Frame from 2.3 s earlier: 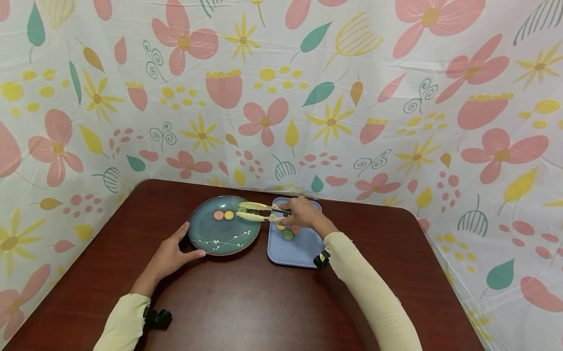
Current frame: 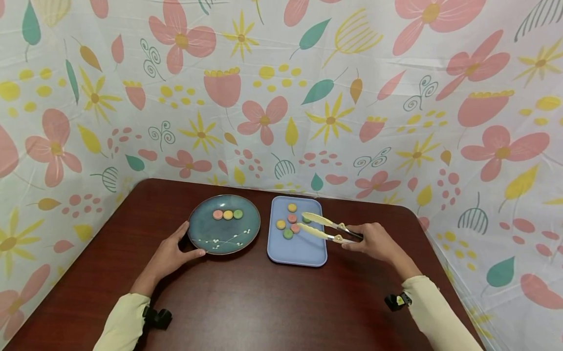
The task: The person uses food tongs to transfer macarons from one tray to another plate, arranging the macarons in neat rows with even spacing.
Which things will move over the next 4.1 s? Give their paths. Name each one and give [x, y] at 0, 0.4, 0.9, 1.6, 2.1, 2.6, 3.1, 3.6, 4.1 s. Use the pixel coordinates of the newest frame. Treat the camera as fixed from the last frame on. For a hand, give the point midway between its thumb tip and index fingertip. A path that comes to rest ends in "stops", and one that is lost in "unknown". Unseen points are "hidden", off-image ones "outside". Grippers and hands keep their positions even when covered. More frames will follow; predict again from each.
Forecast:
yellow food tongs: [331, 230] [329, 233] [326, 235] [324, 235] [323, 236] [323, 236] [328, 228] [326, 220] [313, 213]
pink macaron: [296, 228] [296, 228] [296, 228] [296, 228] [295, 227] [295, 226] [298, 220] [296, 211] [283, 206]
right hand: [351, 238] [350, 241] [347, 242] [345, 242] [344, 242] [345, 241] [348, 236] [347, 226] [335, 219]

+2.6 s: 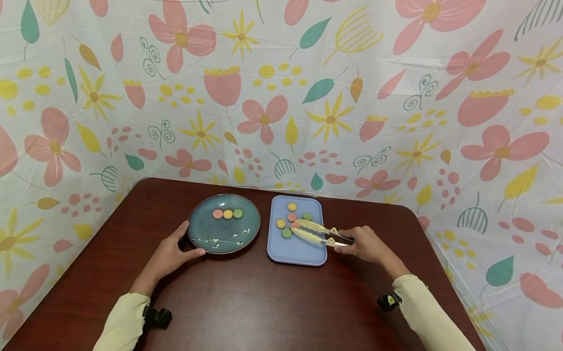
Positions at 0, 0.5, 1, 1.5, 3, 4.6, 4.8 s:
yellow food tongs: [323, 235] [327, 227] [326, 219] [313, 212] [252, 213] [243, 221] [243, 220]
pink macaron: [295, 225] [298, 219] [296, 211] [283, 205] [224, 211] [215, 222] [215, 223]
right hand: [345, 240] [348, 236] [347, 226] [335, 218] [277, 218] [265, 222] [266, 221]

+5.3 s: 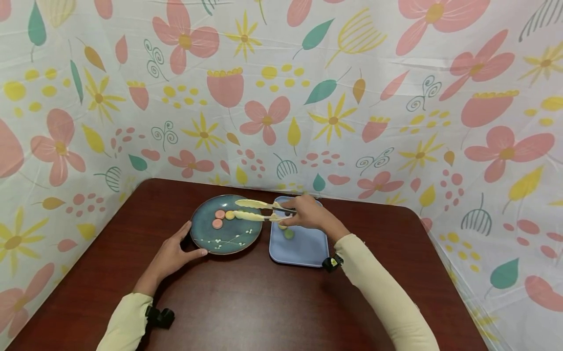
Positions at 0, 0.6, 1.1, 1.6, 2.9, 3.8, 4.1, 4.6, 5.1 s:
yellow food tongs: [266, 212] [291, 209] [314, 218] [320, 230] [317, 239] [318, 239] [319, 233] [318, 225] [311, 219]
green macaron: [289, 234] [289, 234] [289, 234] [289, 234] [289, 234] [289, 231] [290, 225] [287, 217] [281, 213]
right hand: [288, 216] [315, 215] [336, 223] [342, 236] [338, 246] [339, 246] [340, 241] [339, 232] [334, 226]

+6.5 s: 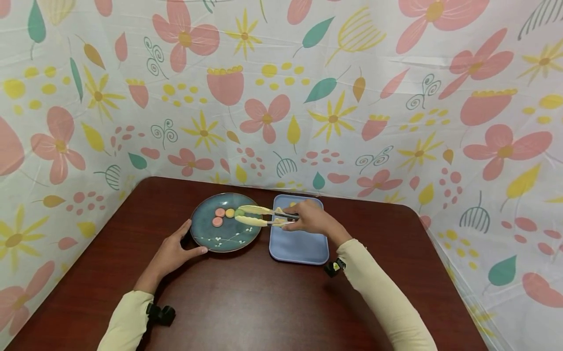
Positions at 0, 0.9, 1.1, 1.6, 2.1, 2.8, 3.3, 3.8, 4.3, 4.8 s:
yellow food tongs: [267, 216] [258, 219] [257, 219] [257, 219] [268, 212] [302, 213] [312, 223] [312, 228] stops
green macaron: [239, 213] [231, 218] stops
right hand: [290, 221] [279, 223] [278, 223] [278, 222] [289, 218] [323, 219] [334, 229] [333, 234] stops

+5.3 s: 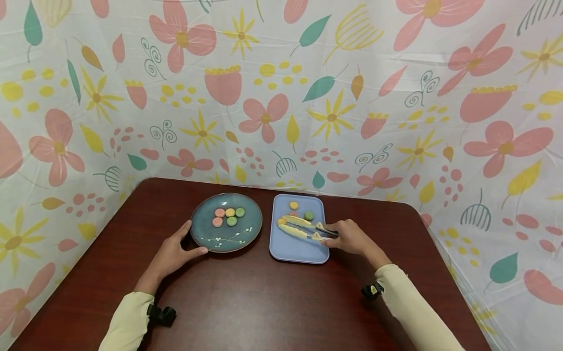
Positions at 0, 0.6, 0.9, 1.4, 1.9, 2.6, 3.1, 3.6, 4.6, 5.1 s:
yellow food tongs: [309, 230] [313, 225] [314, 219] [311, 211] [300, 209] [280, 212] [272, 216] [270, 218] [288, 209] [312, 206]
yellow macaron: [281, 221] [285, 218] [285, 211] [281, 204] [269, 204] [251, 208] [244, 213] [242, 216] [241, 221] [241, 221]
right hand: [331, 235] [334, 232] [336, 226] [333, 218] [322, 215] [304, 218] [294, 221] [292, 222] [310, 215] [331, 213]

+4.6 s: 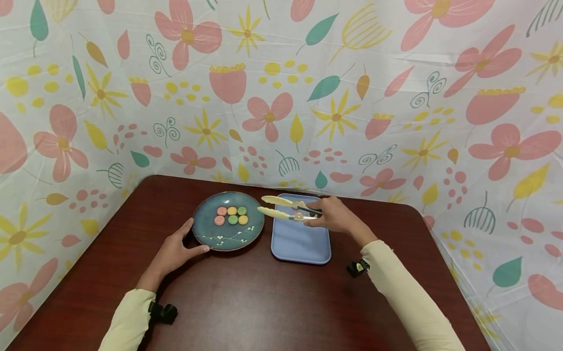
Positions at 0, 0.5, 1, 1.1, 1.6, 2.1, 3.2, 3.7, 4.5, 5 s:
yellow food tongs: [291, 209] [315, 206] [332, 211] [335, 212] [342, 220] [340, 223] [337, 223] [338, 222] [335, 209] [322, 207]
green macaron: hidden [311, 216] [311, 216] [311, 216] [311, 216] [311, 216] [311, 214] [311, 212] [306, 201] [293, 199]
right hand: [313, 215] [334, 213] [353, 218] [355, 219] [364, 227] [361, 231] [358, 231] [359, 229] [356, 217] [343, 216]

